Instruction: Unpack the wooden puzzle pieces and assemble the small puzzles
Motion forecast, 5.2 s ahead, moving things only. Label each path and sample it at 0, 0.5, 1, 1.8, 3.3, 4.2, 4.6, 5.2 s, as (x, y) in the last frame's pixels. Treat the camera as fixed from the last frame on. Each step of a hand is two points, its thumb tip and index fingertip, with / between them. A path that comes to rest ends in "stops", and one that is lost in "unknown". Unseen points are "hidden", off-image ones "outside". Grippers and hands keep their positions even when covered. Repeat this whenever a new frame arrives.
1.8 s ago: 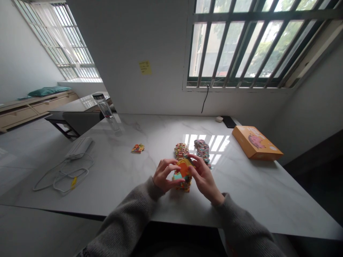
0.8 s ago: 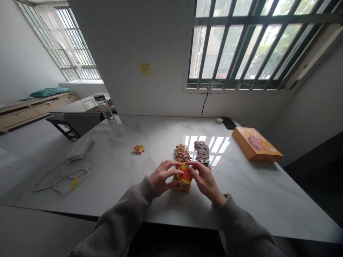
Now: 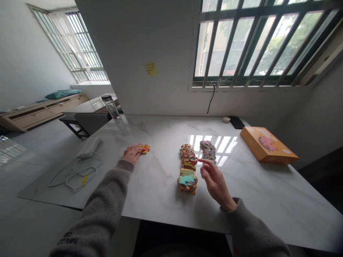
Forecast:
teal and green puzzle piece: (187, 178) (187, 178) (187, 178) (188, 173) (195, 179) (143, 147) stops
left hand: (140, 152)/(143, 150) (146, 152)/(143, 149) (146, 153)/(144, 149) (183, 181)/(183, 164) (190, 185)/(193, 177) (143, 151)/(144, 147) (151, 153)/(153, 147) (185, 184)/(186, 174)
right hand: (202, 168)/(198, 161) (203, 168)/(199, 161) (203, 169)/(198, 162) (190, 180)/(189, 165) (197, 169)/(196, 170) (203, 169)/(200, 162) (198, 172)/(194, 169) (189, 182)/(186, 174)

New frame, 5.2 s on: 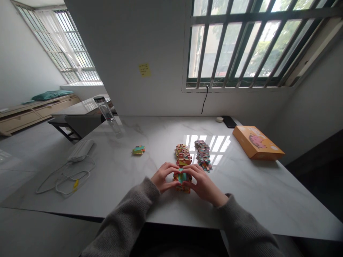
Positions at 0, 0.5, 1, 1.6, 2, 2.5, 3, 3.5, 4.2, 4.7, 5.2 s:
teal puzzle piece with orange stripes: (182, 177) (182, 177) (182, 177) (182, 175) (186, 171) (184, 174) (138, 148) stops
left hand: (180, 183)/(181, 173) (180, 184)/(180, 174) (178, 184)/(178, 175) (175, 181)/(176, 176) (181, 182)/(181, 177) (184, 183)/(184, 174) (137, 152)/(136, 150) (136, 153)/(137, 148) (178, 183)/(179, 174) (178, 183)/(177, 174) (173, 175)/(178, 173)
right hand: (184, 181)/(180, 174) (186, 177)/(183, 176) (184, 182)/(180, 174) (185, 180)/(181, 171) (189, 166)/(186, 159) (187, 167)/(188, 165) (191, 168)/(188, 163) (192, 169)/(188, 165) (186, 182)/(184, 176) (189, 174)/(186, 162) (188, 175)/(186, 166)

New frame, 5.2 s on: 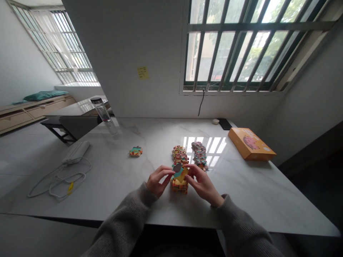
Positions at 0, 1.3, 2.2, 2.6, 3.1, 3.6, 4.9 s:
yellow and teal puzzle piece with gray circle: (180, 172) (225, 161) stops
left hand: (170, 176)/(175, 173) (170, 176)/(173, 173) (171, 177)/(174, 178) (172, 178)/(175, 178) (176, 186)/(179, 177) (178, 186)/(178, 175) (176, 182)/(178, 175)
right hand: (185, 175)/(183, 167) (231, 165)/(227, 160) (224, 163)/(223, 160) (225, 162)/(222, 156) (194, 175)/(187, 176) (184, 187)/(181, 176) (185, 180)/(182, 169)

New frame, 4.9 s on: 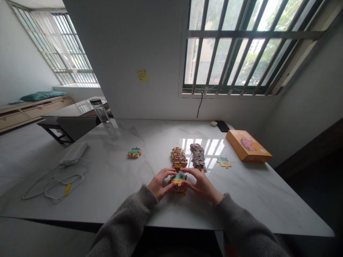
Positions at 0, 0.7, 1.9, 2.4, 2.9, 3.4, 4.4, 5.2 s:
gray, teal and orange banded puzzle piece: (178, 179) (178, 176) (155, 157) (135, 152) stops
orange patterned puzzle piece: hidden hidden (178, 179) (178, 179) (178, 179) (178, 179) (205, 161) (224, 162)
left hand: (175, 183)/(176, 176) (174, 181)/(175, 174) (153, 163)/(154, 160) (130, 157)/(133, 154) (138, 155)/(135, 153) (156, 164)/(157, 164) (173, 183)/(175, 172) (174, 185)/(175, 175)
right hand: (183, 181)/(181, 171) (183, 182)/(180, 171) (188, 166)/(185, 165) (188, 168)/(185, 166) (188, 171)/(183, 169) (181, 183)/(178, 181) (208, 167)/(206, 160) (227, 163)/(222, 160)

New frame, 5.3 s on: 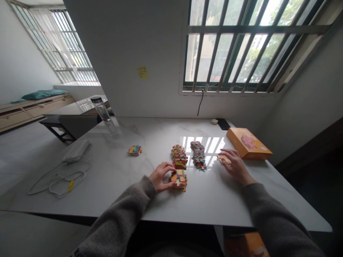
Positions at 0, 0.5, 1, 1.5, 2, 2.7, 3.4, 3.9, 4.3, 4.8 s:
orange, gray and cream puzzle piece: (180, 176) (179, 177) (179, 174) (178, 169) (179, 171) (137, 149) stops
cream puzzle piece with green and teal patches: hidden hidden hidden (178, 178) (178, 178) (178, 178) (178, 178) (179, 177) (179, 177) (179, 168)
left hand: (175, 183)/(177, 172) (176, 182)/(175, 175) (176, 180)/(175, 173) (173, 169)/(174, 161) (178, 175)/(175, 166) (133, 151)/(135, 147) (130, 153)/(132, 150) (174, 178)/(176, 174) (174, 182)/(176, 167) (176, 176)/(174, 166)
right hand: (222, 159)/(218, 156) (182, 180)/(179, 175) (184, 170)/(184, 171) (178, 171)/(182, 173) (181, 169)/(181, 157) (190, 165)/(188, 157) (189, 167)/(185, 164) (184, 184)/(178, 175) (186, 183)/(178, 174) (184, 174)/(182, 160)

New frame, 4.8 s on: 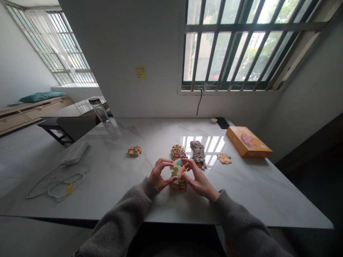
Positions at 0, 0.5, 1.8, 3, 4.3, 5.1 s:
cream puzzle piece with green and teal patches: (178, 168) (179, 178) (176, 175) (134, 150) stops
light green puzzle piece: hidden hidden hidden (179, 176) (178, 172) (177, 169)
left hand: (176, 177)/(173, 167) (176, 173)/(176, 171) (166, 178)/(172, 164) (149, 159)/(151, 156) (175, 168)/(175, 164) (174, 175)/(175, 159)
right hand: (184, 174)/(182, 160) (185, 174)/(181, 169) (184, 169)/(181, 167) (187, 169)/(183, 165) (184, 171)/(182, 164) (182, 175)/(180, 167)

